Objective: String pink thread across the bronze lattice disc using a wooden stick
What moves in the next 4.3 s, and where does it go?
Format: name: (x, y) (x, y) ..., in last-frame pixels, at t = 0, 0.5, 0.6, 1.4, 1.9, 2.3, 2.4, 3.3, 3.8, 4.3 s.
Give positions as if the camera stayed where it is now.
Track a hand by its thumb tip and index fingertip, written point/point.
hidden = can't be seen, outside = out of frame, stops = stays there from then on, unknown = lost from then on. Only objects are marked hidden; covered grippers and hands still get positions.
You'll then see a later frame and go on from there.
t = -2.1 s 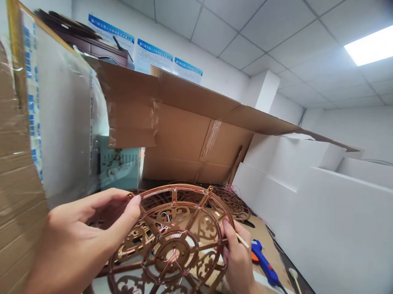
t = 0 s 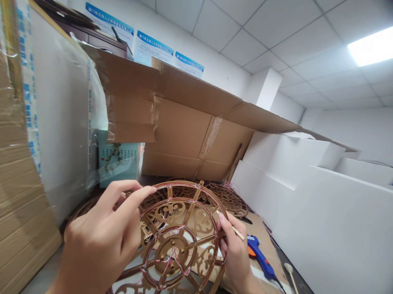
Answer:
bronze lattice disc with pink thread: (173, 252) (172, 251) (171, 251) (169, 250) (160, 259) (157, 264) (156, 263) (174, 235) (183, 206) (181, 197)
short thin wooden stick: (235, 229) (234, 229) (233, 229) (225, 226) (210, 231) (218, 215) (216, 216) (224, 212) (228, 215) hidden
left hand: (133, 209)/(154, 192) (133, 209)/(155, 191) (134, 209)/(155, 190) (135, 205)/(153, 190) (142, 208)/(152, 198) (153, 218)/(153, 214) (153, 219)/(152, 214) unknown
right hand: (219, 216)/(219, 233) (218, 215)/(219, 233) (217, 215)/(218, 232) (212, 213)/(213, 231) (195, 221)/(201, 243) (211, 207)/(203, 207) (211, 207)/(202, 208) (214, 202)/(207, 210) (221, 202)/(211, 206) (216, 206)/(207, 207)

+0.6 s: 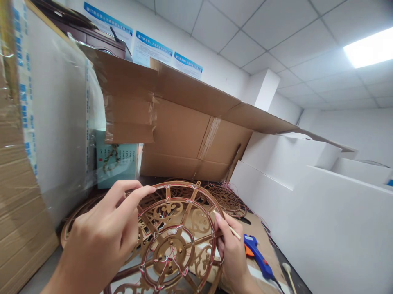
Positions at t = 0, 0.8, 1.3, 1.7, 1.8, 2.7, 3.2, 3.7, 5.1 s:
bronze lattice disc with pink thread: (170, 252) (167, 251) (158, 260) (156, 266) (155, 264) (172, 237) (182, 207) (179, 198) (184, 187)
short thin wooden stick: (232, 229) (224, 227) (209, 232) (217, 215) (215, 216) (223, 212) (227, 216) hidden hidden
left hand: (132, 210)/(154, 191) (134, 207)/(152, 191) (140, 209)/(151, 199) (151, 219)/(151, 215) (151, 220)/(151, 215) unknown
right hand: (216, 215)/(216, 233) (211, 214)/(212, 232) (193, 222)/(200, 243) (210, 207)/(202, 207) (210, 208)/(201, 208) (213, 202)/(206, 210) (220, 203)/(209, 206) (214, 206)/(206, 208) unknown

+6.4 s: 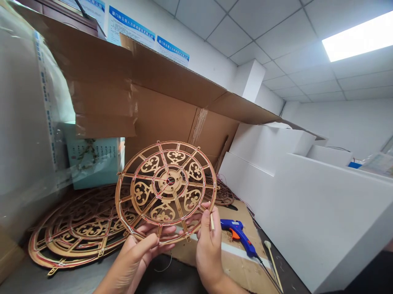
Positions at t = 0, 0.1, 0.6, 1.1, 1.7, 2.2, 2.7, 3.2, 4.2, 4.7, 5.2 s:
bronze lattice disc with pink thread: (170, 181) (170, 181) (172, 180) (171, 187) (167, 191) (167, 195) (167, 191) (165, 187) (166, 195) (163, 204) (165, 204)
short thin wooden stick: (212, 220) (212, 220) (213, 220) (205, 218) (193, 222) (192, 227) (190, 227) (190, 229) (189, 230) (189, 226) (191, 223)
left hand: (162, 229)/(159, 213) (162, 229)/(159, 212) (162, 232)/(159, 219) (162, 229)/(156, 216) (151, 220)/(148, 212) (142, 221)/(145, 210) (142, 226)/(144, 212) stops
right hand: (207, 212)/(200, 207) (207, 211)/(200, 207) (208, 209)/(200, 207) (199, 208)/(193, 208) (179, 217)/(183, 217) (177, 219)/(179, 225) (176, 220)/(179, 226) (176, 220)/(179, 224) (174, 221)/(176, 229) (176, 217)/(178, 227) (173, 219)/(179, 230)

